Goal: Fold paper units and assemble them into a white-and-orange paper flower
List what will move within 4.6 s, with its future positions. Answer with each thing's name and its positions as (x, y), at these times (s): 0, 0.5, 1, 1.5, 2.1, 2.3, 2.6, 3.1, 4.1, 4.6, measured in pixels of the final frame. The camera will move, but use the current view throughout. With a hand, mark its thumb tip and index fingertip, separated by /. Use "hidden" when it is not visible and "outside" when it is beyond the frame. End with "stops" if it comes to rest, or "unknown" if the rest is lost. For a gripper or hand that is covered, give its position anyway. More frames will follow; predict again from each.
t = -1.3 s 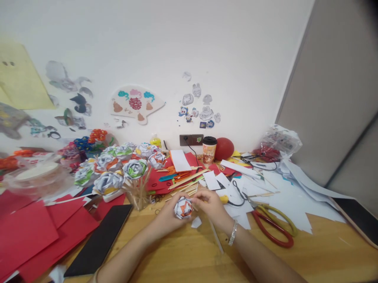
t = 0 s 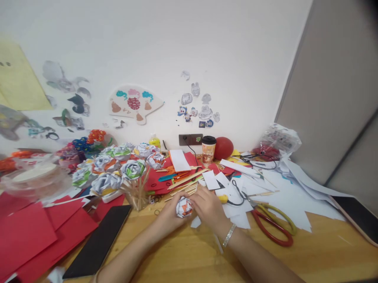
left hand: (194, 213)/(191, 198) (193, 216)/(194, 196) (193, 209)/(188, 191) (191, 215)/(191, 198) stops
right hand: (192, 200)/(188, 203) (192, 198)/(190, 203) (193, 196)/(190, 195) (190, 199)/(189, 200) (190, 203)/(192, 202) (190, 201)/(191, 202) (192, 198)/(191, 201) (193, 197)/(192, 201) (193, 198)/(191, 204) (193, 197)/(191, 204)

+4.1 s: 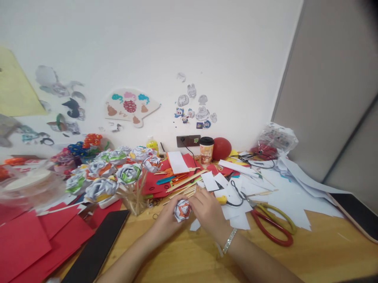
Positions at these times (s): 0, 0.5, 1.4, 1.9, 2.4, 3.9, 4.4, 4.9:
left hand: (190, 215)/(188, 200) (191, 215)/(189, 201) (191, 216)/(187, 200) (189, 221)/(187, 202) stops

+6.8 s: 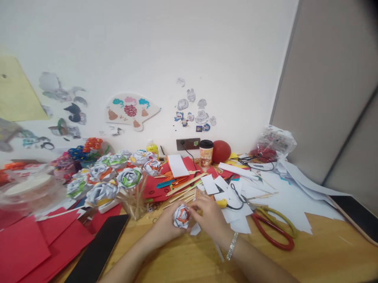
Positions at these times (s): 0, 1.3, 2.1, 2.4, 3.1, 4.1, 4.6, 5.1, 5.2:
white-and-orange paper flower: (181, 217) (179, 213) (179, 215) (178, 214) (178, 209) (183, 210) (183, 214) (184, 217) (185, 218)
left hand: (189, 230)/(189, 213) (191, 229)/(186, 207) (190, 231)/(186, 209) (189, 231)/(186, 208) (190, 219)/(180, 200) (192, 221)/(187, 199) (192, 221)/(189, 206) (193, 222)/(192, 207) (193, 223)/(192, 208)

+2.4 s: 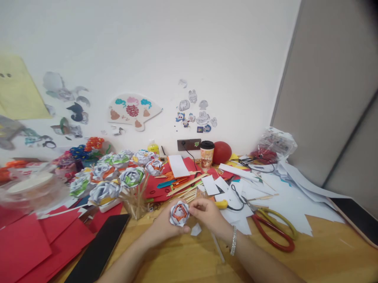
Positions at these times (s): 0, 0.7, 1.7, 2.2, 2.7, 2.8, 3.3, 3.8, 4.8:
left hand: (191, 231)/(187, 208) (191, 219)/(181, 200) (193, 221)/(188, 199) (193, 221)/(190, 206) (194, 222)/(193, 208) (194, 224)/(193, 209) (194, 223)/(193, 207) (195, 222)/(193, 206) (193, 225)/(192, 210)

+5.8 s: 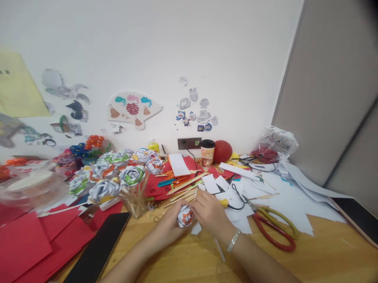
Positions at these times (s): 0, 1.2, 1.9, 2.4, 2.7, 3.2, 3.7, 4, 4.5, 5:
left hand: (194, 221)/(193, 210) (194, 220)/(191, 209) (191, 219)/(186, 198) (194, 219)/(191, 206) (194, 220)/(191, 205) (191, 223)/(190, 208) (190, 226)/(189, 208) (191, 225)/(190, 207) (190, 226)/(192, 206) (191, 225)/(191, 204)

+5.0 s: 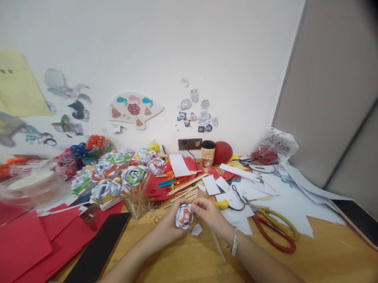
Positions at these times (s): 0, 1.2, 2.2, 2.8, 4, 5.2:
left hand: (192, 226)/(192, 205) (192, 221)/(190, 203) (191, 223)/(190, 210) (190, 222)/(190, 217) (189, 218)/(189, 219) (188, 215)/(189, 218)
right hand: (191, 204)/(191, 210) (194, 207)/(187, 206) (192, 214)/(189, 214) (189, 219)/(191, 217) (189, 216)/(188, 220) (188, 218)/(189, 220)

